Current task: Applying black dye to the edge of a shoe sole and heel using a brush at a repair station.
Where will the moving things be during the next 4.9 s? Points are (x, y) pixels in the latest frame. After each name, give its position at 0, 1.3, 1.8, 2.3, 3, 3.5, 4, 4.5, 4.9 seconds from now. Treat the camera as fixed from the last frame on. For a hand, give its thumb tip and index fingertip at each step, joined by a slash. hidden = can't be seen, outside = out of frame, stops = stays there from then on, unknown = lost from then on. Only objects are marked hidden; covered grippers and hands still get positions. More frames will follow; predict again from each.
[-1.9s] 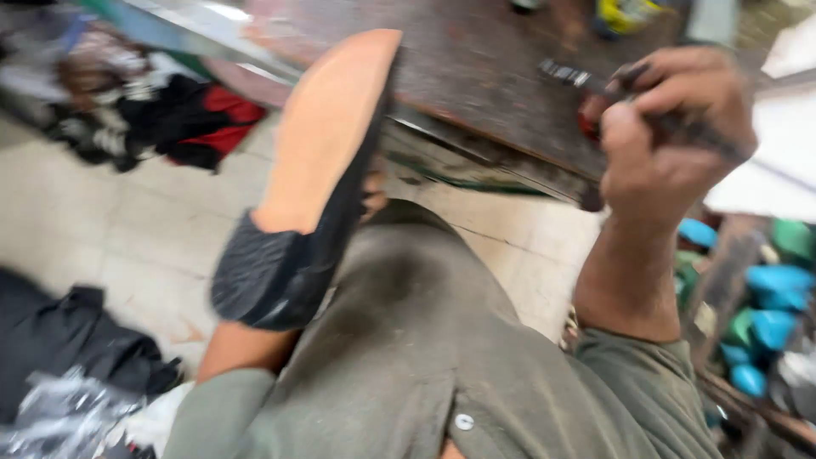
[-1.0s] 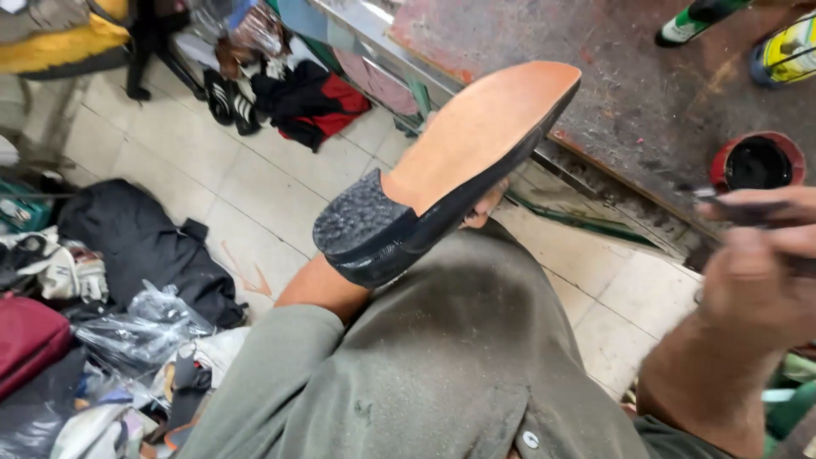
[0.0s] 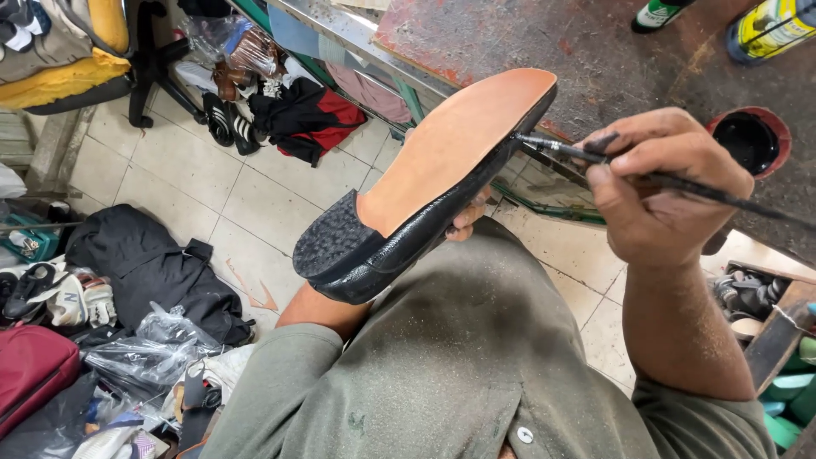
black shoe with tan sole: (425, 182) (428, 180) (420, 196) (416, 200) (422, 198) (430, 196) (437, 198) (419, 209) (424, 210)
long black paintbrush: (669, 181) (566, 265) (665, 197) (673, 181) (645, 218) (586, 276) (515, 320) (667, 208) (676, 203)
left hand: (437, 126)/(504, 174) (428, 135)/(478, 176) (433, 163)/(467, 207) (425, 160)/(468, 207) (460, 183)/(474, 215) (416, 156)/(471, 192) (404, 166)/(465, 202) (467, 212)/(464, 225) (476, 229)/(476, 245)
right hand: (593, 160)/(620, 167) (509, 234)/(512, 242) (591, 168)/(612, 177) (615, 154)/(628, 165) (567, 189)/(586, 198) (517, 240)/(533, 250) (462, 280)/(469, 299) (595, 179)/(621, 190) (612, 172)/(633, 181)

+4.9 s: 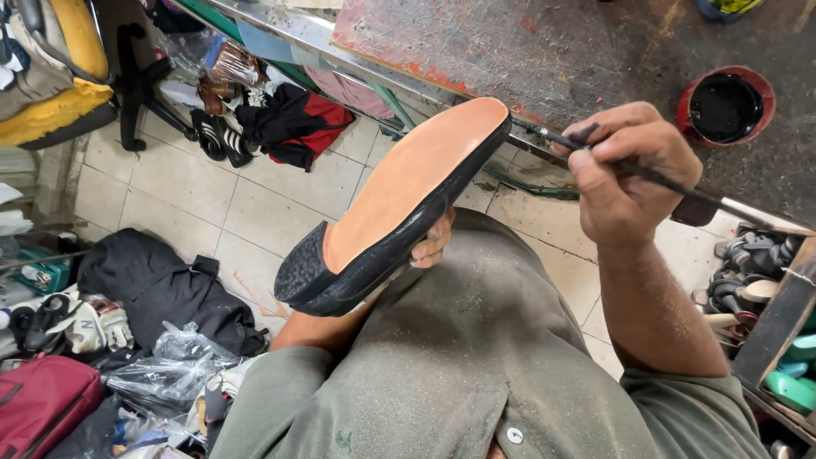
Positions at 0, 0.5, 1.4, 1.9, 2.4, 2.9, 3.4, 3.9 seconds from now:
long black paintbrush: (644, 172) (668, 183) (652, 168) (642, 160) (586, 240) (581, 241) (571, 249) (615, 170)
left hand: (449, 220)/(451, 235) (452, 222)/(460, 240) (433, 207)/(451, 231) (427, 201)/(452, 228) (415, 186)/(446, 212) (409, 178)/(445, 206) (402, 164)/(444, 193) (391, 176)/(435, 207)
right hand: (577, 147)/(598, 154) (585, 158)/(607, 164) (584, 151)/(606, 151) (582, 139)/(595, 143) (511, 214)/(528, 219) (509, 213)/(526, 220) (498, 218)/(513, 228) (574, 138)/(576, 150)

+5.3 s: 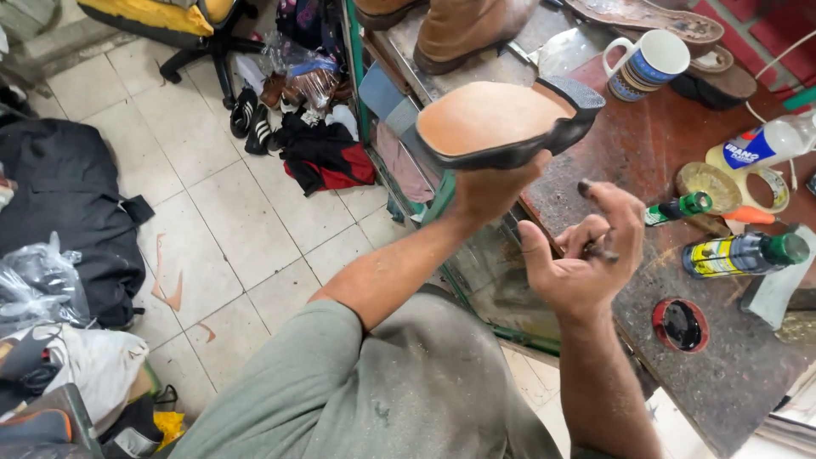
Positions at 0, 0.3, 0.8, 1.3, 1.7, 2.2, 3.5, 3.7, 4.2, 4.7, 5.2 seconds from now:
black shoe with tan sole: (507, 124) (535, 126) (565, 123) (606, 134) (632, 128) (658, 123) (638, 118) (638, 120) (637, 123) (631, 123) (622, 108)
long black paintbrush: (602, 252) (495, 178) (611, 171) outside (755, 370) (732, 370) (714, 266) (731, 271) (703, 259) (712, 271) (599, 179)
left hand: (528, 158)/(510, 135) (531, 160)/(548, 136) (562, 167)/(507, 94) (583, 151)/(609, 126) (631, 124)/(648, 110) (652, 144)/(664, 102) (650, 160)/(681, 82) (646, 164)/(682, 87) (649, 164)/(683, 91) (637, 168)/(671, 93) (640, 149)/(662, 75)
right hand: (524, 227)/(602, 188) (480, 158)/(509, 116) (560, 143)/(618, 92) outside/(805, 287) (714, 343)/(716, 340) (709, 349)/(711, 347) (701, 212)/(713, 233) (721, 217)/(733, 237) (694, 206)/(702, 225) (712, 222)/(714, 247) (624, 136)/(614, 145)

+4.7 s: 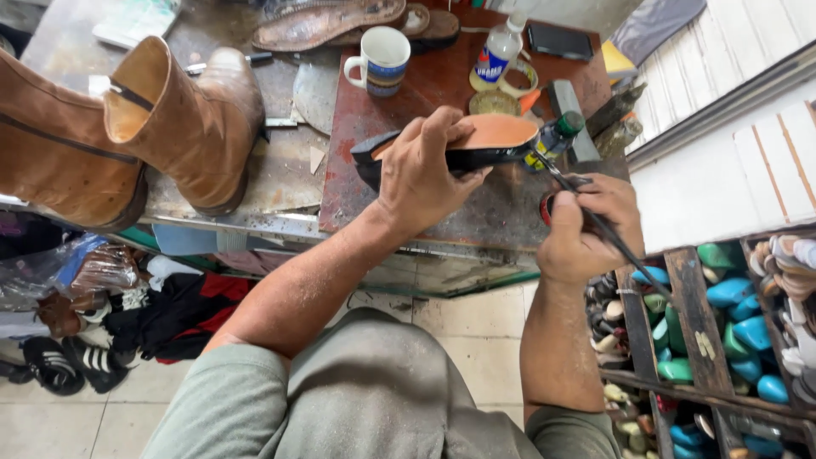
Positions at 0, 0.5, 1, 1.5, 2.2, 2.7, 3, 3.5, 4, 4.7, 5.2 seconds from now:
long black paintbrush: (599, 222) (494, 243) (587, 243) (590, 232) (589, 231) (531, 244) (498, 249) (504, 249) (484, 247) (482, 249) (491, 248)
left hand: (478, 169)/(457, 115) (468, 158)/(440, 109) (473, 165)/(443, 123) (465, 177)/(460, 142) (464, 173)/(457, 142) (474, 164)/(441, 120) (472, 154)/(435, 105) (477, 159)/(442, 109) (455, 145)/(441, 106) (444, 155)/(439, 103) (476, 153)/(430, 103)
right hand: (568, 188)/(584, 203) (476, 195)/(476, 207) (551, 209)/(574, 220) (536, 199)/(555, 212) (545, 195)/(562, 208) (503, 212)/(510, 224) (467, 205)/(467, 217) (485, 205)/(483, 218) (456, 197)/(454, 209) (458, 201)/(454, 214) (466, 205)/(470, 215)

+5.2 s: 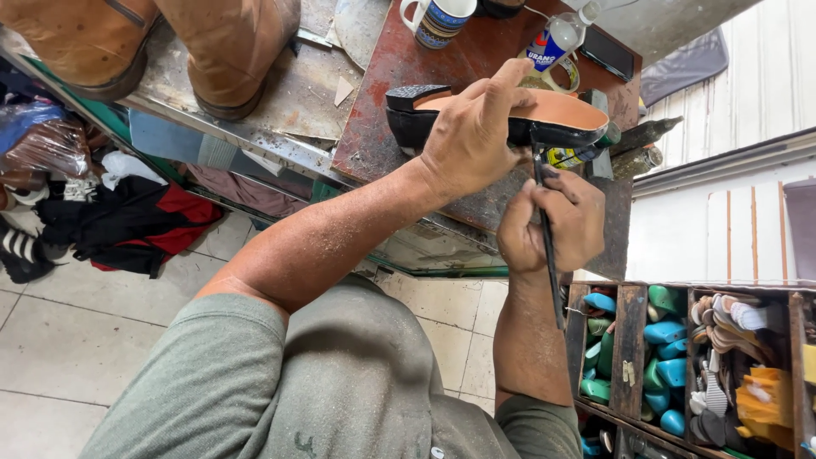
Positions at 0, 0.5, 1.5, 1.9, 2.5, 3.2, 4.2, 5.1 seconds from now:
black shoe with tan sole: (497, 119) (501, 123) (524, 137) (502, 156) (458, 170) (424, 178) (443, 178) (448, 178)
long black paintbrush: (546, 229) (573, 243) (661, 238) (633, 232) (600, 216) (537, 269) (546, 279) (563, 278)
left hand: (535, 134)/(522, 63) (531, 152)/(522, 71) (519, 154)/(521, 97) (505, 164)/(493, 114) (438, 199)/(411, 141) (393, 202)/(370, 171) (415, 218)/(381, 179) (424, 215)/(398, 186)
right hand: (534, 180)/(534, 190) (563, 195)/(565, 207) (630, 191)/(635, 201) (607, 224)/(607, 222) (579, 223)/(589, 235) (482, 246)/(502, 253) (490, 248)/(514, 261) (507, 244)/(530, 255)

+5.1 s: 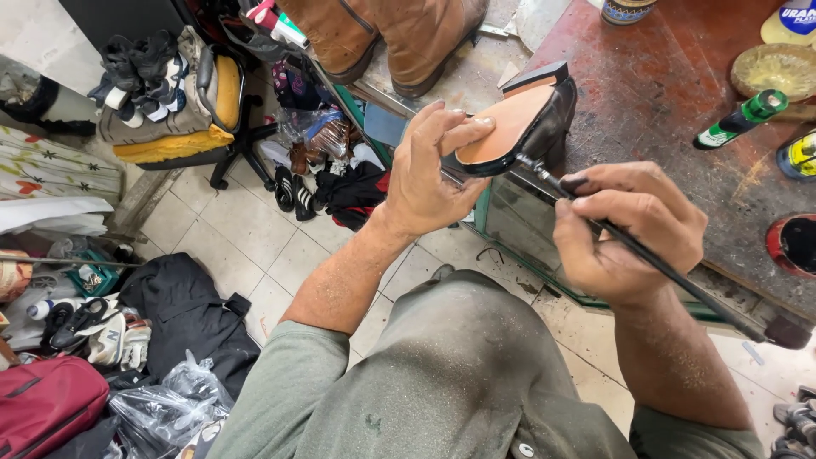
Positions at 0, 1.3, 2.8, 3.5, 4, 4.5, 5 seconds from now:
black shoe with tan sole: (519, 124) (521, 117) (540, 106) (613, 66) (601, 65) (592, 65) (595, 68)
long black paintbrush: (630, 244) (637, 159) (647, 232) (678, 226) (688, 235) (656, 219) (649, 217)
left hand: (496, 163)/(458, 122) (463, 168)/(434, 135) (514, 147)/(483, 102) (620, 90)/(618, 17) (671, 89)/(642, 9) (683, 75)/outside (678, 82)/(662, 4)
right hand: (561, 191)/(584, 206) (579, 135)/(600, 139) (594, 179)/(620, 196) (635, 167)/(658, 187) (673, 158)/(666, 178) (654, 149)/(647, 169) (646, 152)/(637, 173)

